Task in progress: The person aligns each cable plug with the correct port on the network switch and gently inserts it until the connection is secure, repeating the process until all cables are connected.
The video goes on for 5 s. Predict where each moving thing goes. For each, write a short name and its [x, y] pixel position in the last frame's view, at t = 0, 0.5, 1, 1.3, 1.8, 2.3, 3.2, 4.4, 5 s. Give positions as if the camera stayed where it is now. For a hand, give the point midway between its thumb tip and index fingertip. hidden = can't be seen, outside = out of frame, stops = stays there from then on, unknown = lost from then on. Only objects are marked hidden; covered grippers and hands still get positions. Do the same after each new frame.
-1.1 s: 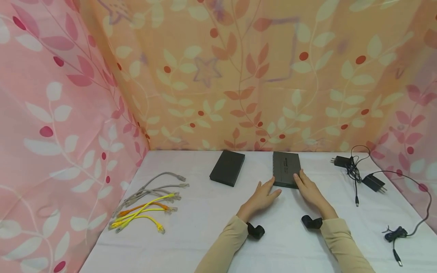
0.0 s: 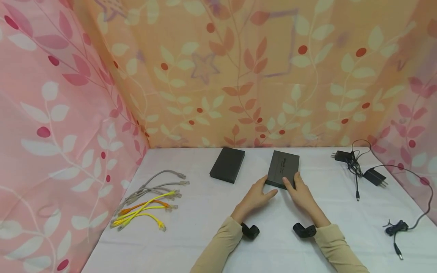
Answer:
gray network switch: [283, 170] [280, 171] [276, 172] [274, 172] [273, 172] [273, 173] [273, 173] [270, 177] [264, 179]
left hand: [272, 183] [267, 180] [265, 182] [264, 182] [264, 181] [264, 182] [264, 183] [260, 185] [253, 190]

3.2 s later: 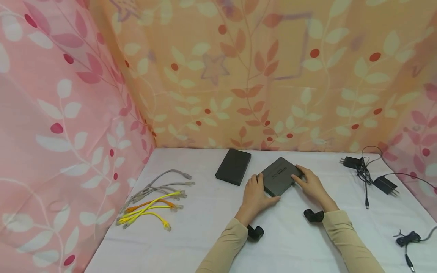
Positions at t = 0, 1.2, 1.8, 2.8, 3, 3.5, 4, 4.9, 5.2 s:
gray network switch: [279, 177] [276, 181] [270, 183] stops
left hand: [270, 186] [266, 188] [259, 193] stops
right hand: [296, 171] [293, 178] [287, 181] [291, 183] [302, 180] [335, 178] [354, 183] [361, 193] [354, 192]

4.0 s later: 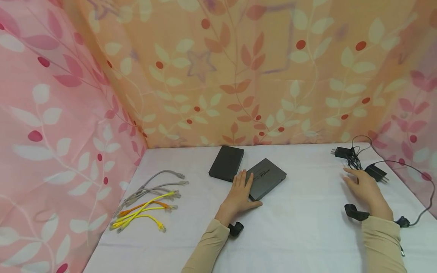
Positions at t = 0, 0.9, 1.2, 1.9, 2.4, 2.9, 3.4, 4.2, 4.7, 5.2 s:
black power adapter with cord: [354, 159] [354, 160] [354, 161] [353, 158] [340, 165] [334, 174] [331, 178] [330, 182] stops
right hand: [345, 174] [352, 183] [346, 183] [335, 169] [315, 167] [297, 173] [292, 183] [287, 187] [285, 186] [284, 184]

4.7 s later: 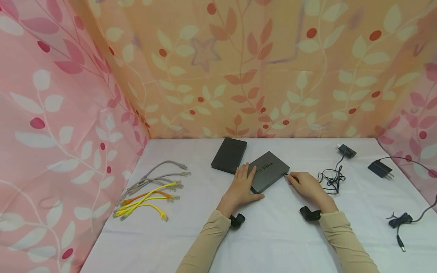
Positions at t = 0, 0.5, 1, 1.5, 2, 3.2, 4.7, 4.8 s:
right hand: [288, 181] [287, 179] [288, 180] [287, 179] [286, 178] [288, 177] [282, 174] [281, 173]

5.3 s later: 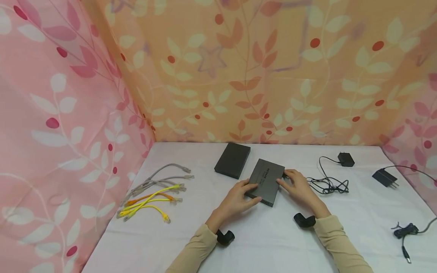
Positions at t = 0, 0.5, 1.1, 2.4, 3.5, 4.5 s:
gray network switch: [265, 182] [266, 183] [269, 183] [275, 183] stops
left hand: [259, 193] [261, 195] [264, 197] [277, 207] [240, 196] [269, 204]
right hand: [281, 176] [282, 175] [281, 171] [279, 167] [277, 186] [281, 189]

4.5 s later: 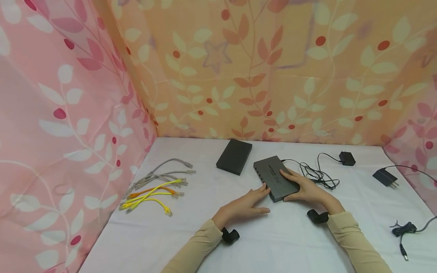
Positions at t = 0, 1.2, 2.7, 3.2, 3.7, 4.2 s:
left hand: [270, 200] [230, 189] [180, 182] [179, 179] [181, 176] [190, 175]

